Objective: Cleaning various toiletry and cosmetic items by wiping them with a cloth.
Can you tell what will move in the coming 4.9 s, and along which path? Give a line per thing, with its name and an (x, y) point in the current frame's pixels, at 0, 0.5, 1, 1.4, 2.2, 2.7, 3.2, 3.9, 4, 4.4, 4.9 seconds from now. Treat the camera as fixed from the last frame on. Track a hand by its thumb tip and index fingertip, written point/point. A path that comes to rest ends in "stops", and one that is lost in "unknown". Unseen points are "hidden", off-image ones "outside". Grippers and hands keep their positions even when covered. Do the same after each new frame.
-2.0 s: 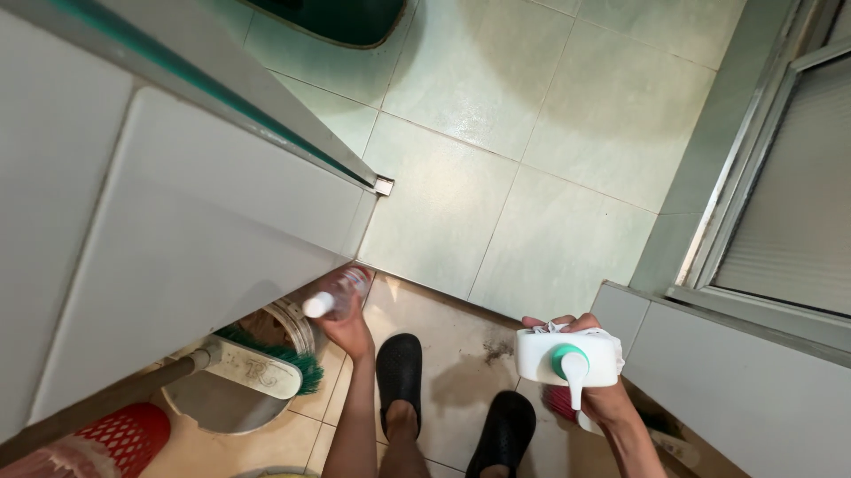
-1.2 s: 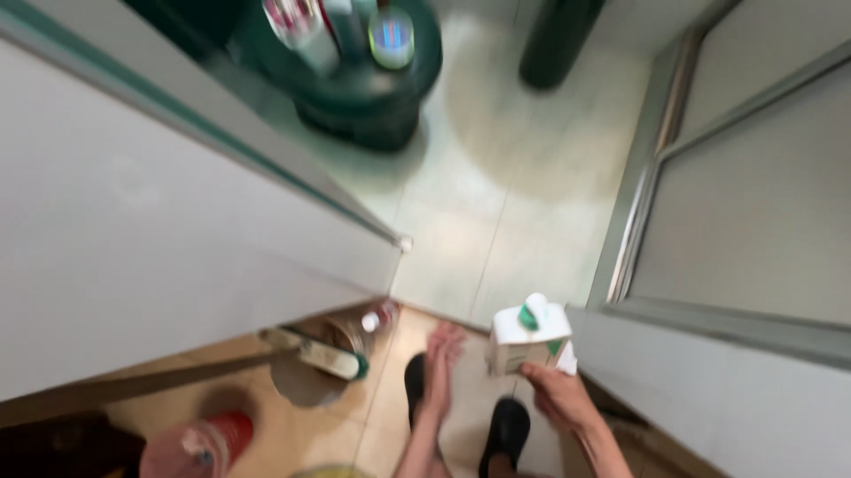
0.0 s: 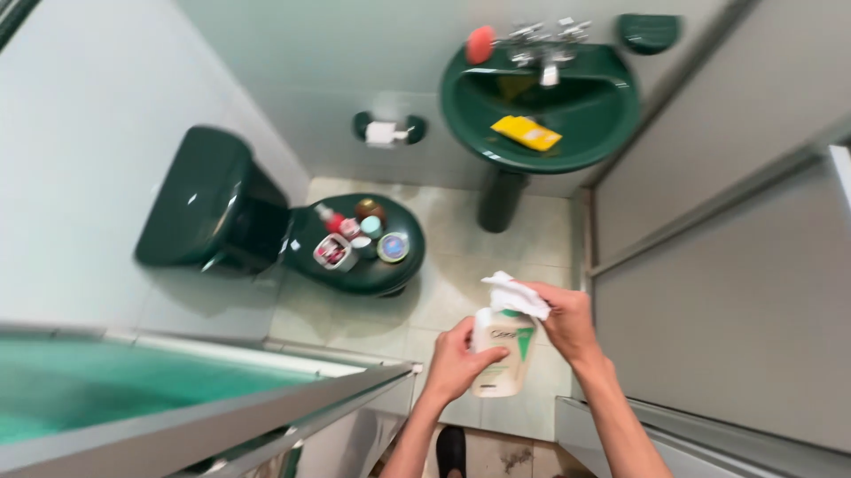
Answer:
white and green pump bottle: (503, 352) (428, 304) (301, 210) (273, 232) (299, 244) (307, 241) (307, 241) hidden hidden hidden hidden
white wiping cloth: (517, 296) (505, 305) (511, 361) (460, 294) (428, 285) (441, 271) (487, 289) outside outside outside outside
left hand: (504, 355)/(492, 332) (437, 314)/(420, 311) (311, 212)/(292, 219) (280, 236)/(261, 236) (301, 250)/(287, 246) (295, 269)/(298, 267) (414, 290)/(413, 281) outside outside outside unknown
right hand: (524, 302)/(517, 297) (498, 309)/(504, 308) (509, 355)/(530, 373) (466, 294)/(461, 291) (435, 285)/(432, 276) (447, 269)/(442, 267) (487, 295)/(488, 292) outside outside outside outside

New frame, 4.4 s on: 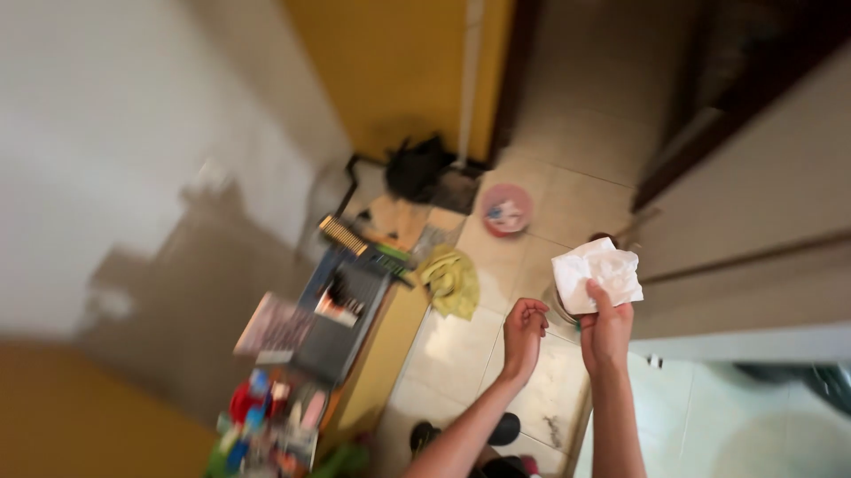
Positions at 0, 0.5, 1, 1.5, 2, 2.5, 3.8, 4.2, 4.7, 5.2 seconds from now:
white wiping cloth: (596, 276) (460, 292) (403, 295) (436, 301) (407, 334) (534, 356) (613, 308) (614, 335) (608, 331) (614, 307)
pink eyeshadow palette: (273, 328) (273, 328) (279, 316) (291, 312) (414, 316) (541, 353) (529, 334) (517, 306) (543, 310) (556, 310)
left hand: (539, 318)/(546, 312) (343, 311)/(329, 297) (278, 332)/(266, 321) (280, 324)/(277, 318) (373, 323)/(372, 309) (491, 352)/(488, 335) (478, 326)/(468, 290) (468, 319)/(469, 297) (508, 360)/(496, 325) (507, 348)/(515, 317)
right hand: (593, 283)/(602, 269) (452, 295)/(460, 281) (394, 304)/(402, 287) (428, 308)/(435, 293) (414, 342)/(426, 303) (519, 393)/(538, 347) (635, 333)/(608, 340) (626, 343)/(603, 297) (610, 344)/(583, 319) (595, 322)/(572, 340)

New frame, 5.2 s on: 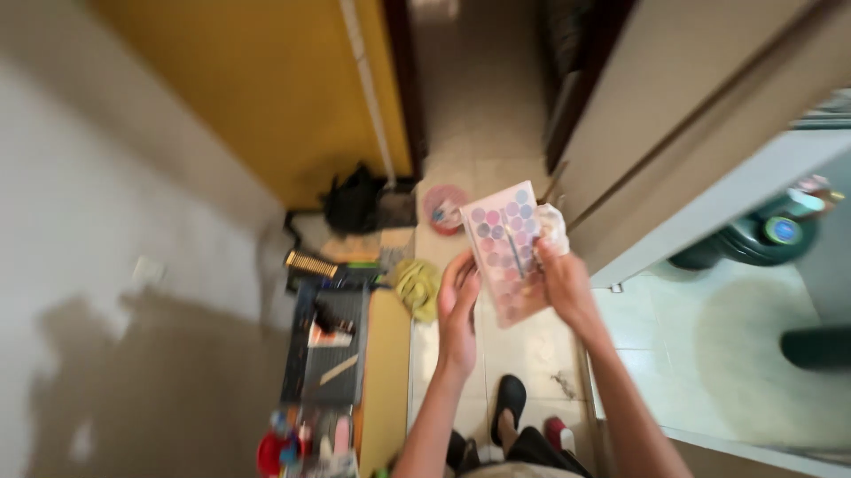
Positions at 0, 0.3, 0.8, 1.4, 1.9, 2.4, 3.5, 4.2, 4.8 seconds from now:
white wiping cloth: (552, 230) (510, 258) (449, 329) (324, 361) (315, 365) (425, 368) (546, 318) (601, 287) (584, 260)
pink eyeshadow palette: (511, 252) (456, 277) (376, 313) (377, 444) outside (400, 409) (535, 310) (598, 246) (584, 236)
thin makeup brush: (338, 369) (338, 369) (338, 369) (338, 369) (311, 382) (393, 360) (530, 300) (577, 247) (565, 232)
left hand: (480, 274)/(478, 254) (422, 283)/(444, 296) (342, 344)/(362, 332) (347, 455)/(366, 440) outside (375, 406)/(394, 384) (530, 314)/(531, 306) (585, 236)/(593, 248) (581, 238)/(588, 245)
right hand: (542, 247)/(533, 271) (508, 273)/(509, 315) (427, 338)/(414, 363) (337, 358)/(331, 361) (321, 383)/(332, 367) (428, 382)/(424, 366) (555, 324)/(545, 343) (604, 287)/(602, 300) (582, 249)/(578, 273)

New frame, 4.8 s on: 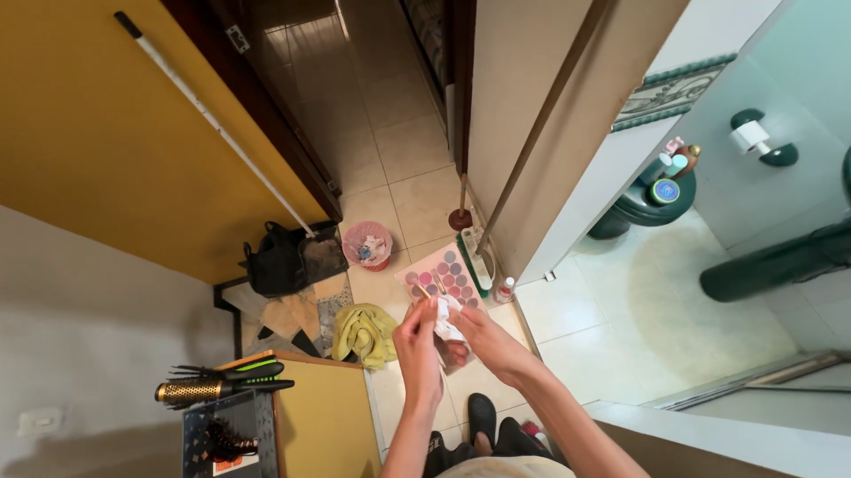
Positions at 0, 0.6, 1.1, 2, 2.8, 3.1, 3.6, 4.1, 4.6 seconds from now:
white wiping cloth: (448, 320) (450, 304) (438, 302) (450, 281) (412, 323) (386, 326) (398, 333) (349, 368) (297, 404)
pink eyeshadow palette: (443, 295) (432, 350) (439, 351) (432, 351) (368, 369) (345, 371) (363, 372) (297, 432) (298, 454)
thin makeup brush: (427, 293) (453, 282) (447, 274) (423, 310) (349, 323) (331, 324) (345, 341) (263, 430) (263, 469)
left hand: (438, 300)/(451, 301) (444, 345)/(444, 338) (430, 334)/(439, 349) (415, 340)/(427, 342) (335, 376)/(349, 381) (312, 368)/(338, 374) (331, 381)/(349, 380) (250, 470)/(259, 450) (292, 466)/(279, 476)
right hand: (444, 309)/(445, 335) (455, 286)/(440, 296) (445, 291)/(428, 303) (463, 269)/(442, 269) (416, 297)/(386, 293) (381, 328)/(376, 291) (401, 323)/(389, 304) (312, 383)/(311, 388) (291, 424)/(292, 425)

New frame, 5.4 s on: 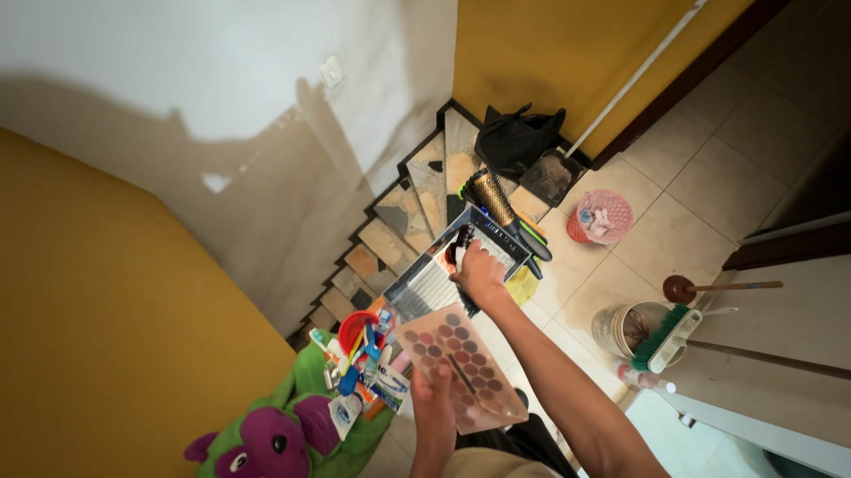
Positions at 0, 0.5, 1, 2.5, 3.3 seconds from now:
white wiping cloth: (460, 256) (485, 268) hidden (559, 325) (669, 379)
pink eyeshadow palette: (460, 368) (471, 352) (468, 349) (459, 403) (466, 253)
dark brown hair claw clip: (460, 242) (479, 246) (475, 291) (485, 371) hidden
dark plastic tray: (449, 274) (449, 274) (449, 274) (516, 298) (625, 346)
small orange and white packet: (456, 269) (456, 269) (456, 269) (517, 291) (620, 336)
left hand: (446, 363)/(440, 345) (451, 344)/(435, 345) (442, 346)/(443, 343) (427, 392)/(466, 344) (459, 247)/(452, 252)
right hand: (448, 278)/(474, 259) (470, 282)/(488, 283) (495, 335)/(487, 327) (553, 320)/(557, 326) (661, 375)/(668, 390)

